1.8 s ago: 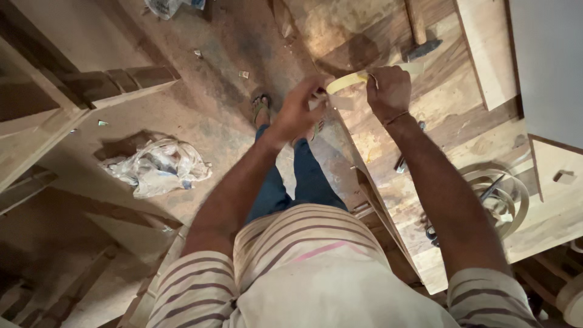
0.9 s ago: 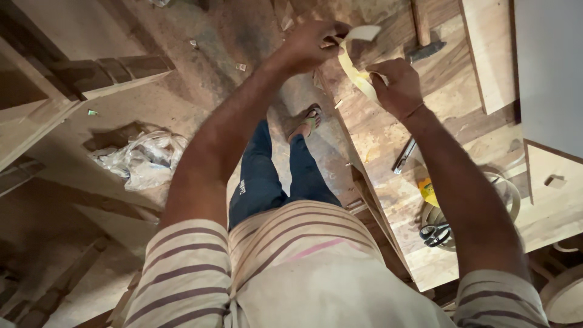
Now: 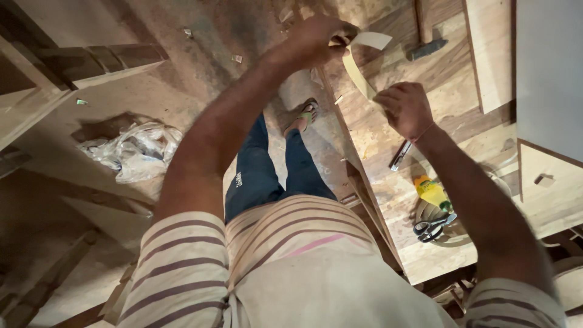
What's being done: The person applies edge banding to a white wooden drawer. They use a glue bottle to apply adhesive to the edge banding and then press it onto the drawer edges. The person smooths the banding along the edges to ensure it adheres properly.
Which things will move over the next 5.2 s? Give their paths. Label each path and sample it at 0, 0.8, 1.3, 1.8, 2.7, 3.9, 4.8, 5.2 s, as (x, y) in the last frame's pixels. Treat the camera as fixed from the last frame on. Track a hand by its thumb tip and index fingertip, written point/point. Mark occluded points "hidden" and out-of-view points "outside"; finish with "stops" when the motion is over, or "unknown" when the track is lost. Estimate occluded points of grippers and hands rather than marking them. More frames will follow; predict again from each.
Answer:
long beige edge banding strip: (351, 64) (356, 65) (349, 59) (356, 61) (359, 63) (355, 67) (340, 73) (379, 88)
short glue spreader strip: (377, 98) (383, 107) (361, 80) (378, 102) hidden (385, 108) (463, 132) (436, 123)
left hand: (343, 52)/(354, 32) (349, 44)/(356, 25) (347, 44)/(355, 28) (349, 41)/(353, 24) (342, 37)/(343, 22) (338, 37)/(343, 21) (297, 47)/(307, 23) (321, 60)/(329, 31)
right hand: (383, 108)/(375, 100) (395, 124)/(384, 113) (371, 97)/(363, 87) (387, 115)/(379, 107) (399, 133)/(392, 122) (393, 124)/(384, 114) (465, 138)/(464, 129) (439, 128)/(435, 118)

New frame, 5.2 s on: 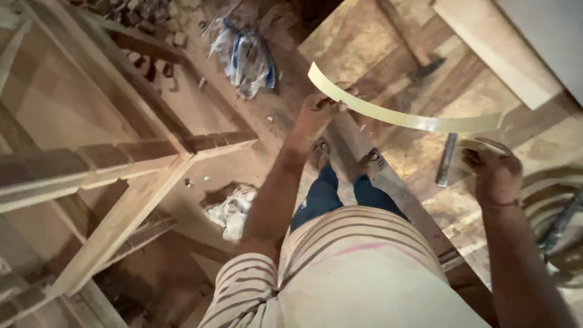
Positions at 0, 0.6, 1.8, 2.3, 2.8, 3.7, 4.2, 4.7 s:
long beige edge banding strip: (396, 118) (574, 136) outside outside outside outside stops
short glue spreader strip: (479, 146) (465, 169) (434, 190) (434, 191) (439, 191) (443, 179) (497, 167) outside
left hand: (344, 107)/(347, 89) (358, 78)/(359, 65) outside outside outside outside outside outside
right hand: (484, 148)/(478, 143) (468, 172)/(465, 164) (439, 196)/(435, 190) (437, 197)/(434, 190) (443, 198)/(439, 192) (448, 182)/(444, 176) (499, 171)/(496, 162) outside

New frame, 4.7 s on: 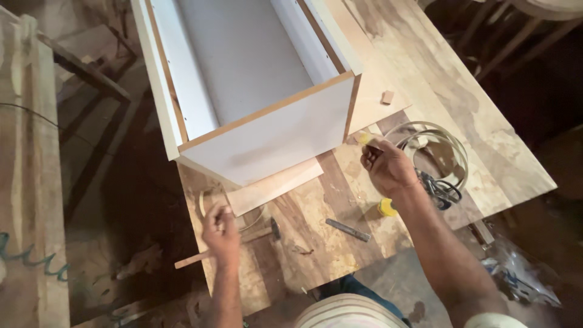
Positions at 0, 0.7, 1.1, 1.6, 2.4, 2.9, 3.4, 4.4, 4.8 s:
short glue spreader strip: (369, 141) (376, 121) (390, 104) (376, 92) (366, 84) (369, 80) (376, 88) (368, 82) (372, 99)
left hand: (228, 210)/(220, 203) (246, 121)/(239, 114) (269, 66)/(253, 60) (266, 71)/(249, 71) (266, 76)/(249, 79) (263, 75)/(248, 80) stops
right hand: (377, 140)/(373, 142) (382, 127)/(380, 121) (398, 107)/(391, 108) (386, 97)/(380, 80) (375, 89)/(369, 81) (384, 83)/(365, 82) (386, 98)/(377, 90) (388, 88)/(367, 83) (388, 104)/(377, 101)

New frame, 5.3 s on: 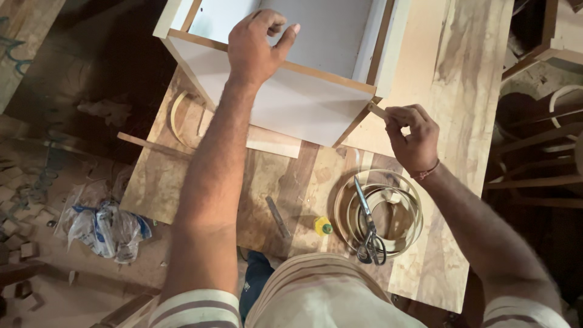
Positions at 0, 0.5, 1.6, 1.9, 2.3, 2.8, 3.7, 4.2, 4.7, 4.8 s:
short glue spreader strip: (377, 111) (380, 109) (382, 114) (377, 107) (380, 105) (390, 112) (379, 106) (378, 112) (384, 113) (388, 113)
right hand: (388, 117)/(392, 110) (379, 108)/(392, 115) (384, 114)/(389, 118) (380, 108)/(388, 115) (381, 104)/(391, 112) (391, 112)/(395, 120) (386, 105)/(388, 112) (382, 113)/(390, 122) (386, 111)/(394, 125) (388, 112)/(395, 125)

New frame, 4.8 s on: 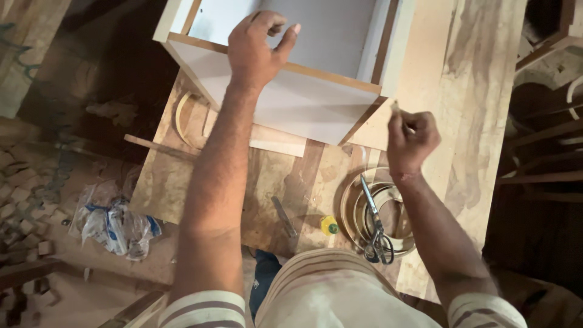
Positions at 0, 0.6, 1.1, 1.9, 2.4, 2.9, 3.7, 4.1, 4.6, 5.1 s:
short glue spreader strip: (395, 108) (416, 129) (362, 190) (378, 219) (362, 204) (342, 193) (338, 206) stops
yellow glue bottle with green cap: (329, 225) (329, 225) (329, 225) (323, 229) (309, 215) (324, 202) (328, 206) stops
right hand: (395, 107)/(403, 121) (416, 129)/(420, 136) (373, 199)/(374, 197) (383, 222)/(384, 217) (371, 208)/(369, 201) (344, 197)/(346, 196) (339, 206)/(339, 203) stops

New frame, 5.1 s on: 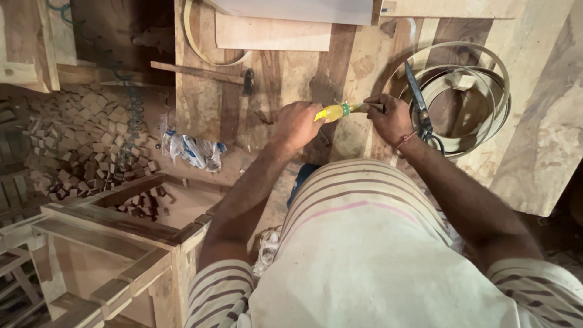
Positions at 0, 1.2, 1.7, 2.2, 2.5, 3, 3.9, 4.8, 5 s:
short glue spreader strip: (366, 107) (378, 71) (382, 53) (379, 50) (378, 50) (388, 55) (384, 50) (386, 57) (382, 66)
yellow glue bottle with green cap: (332, 113) (293, 99) (276, 88) (280, 88) (279, 87) (281, 86) (282, 92) stops
left hand: (325, 119)/(321, 112) (311, 102)/(301, 88) (295, 91)/(283, 81) (293, 96)/(287, 86) (294, 95)/(288, 85) (295, 95)/(288, 87) (297, 97)/(289, 87) stops
right hand: (367, 106)/(367, 101) (391, 72)/(389, 77) (387, 52)/(384, 54) (386, 50)/(383, 55) (391, 48)/(388, 50) (396, 57)/(392, 57) (394, 50)/(391, 50) (396, 56)/(392, 57) (390, 68)/(388, 65)

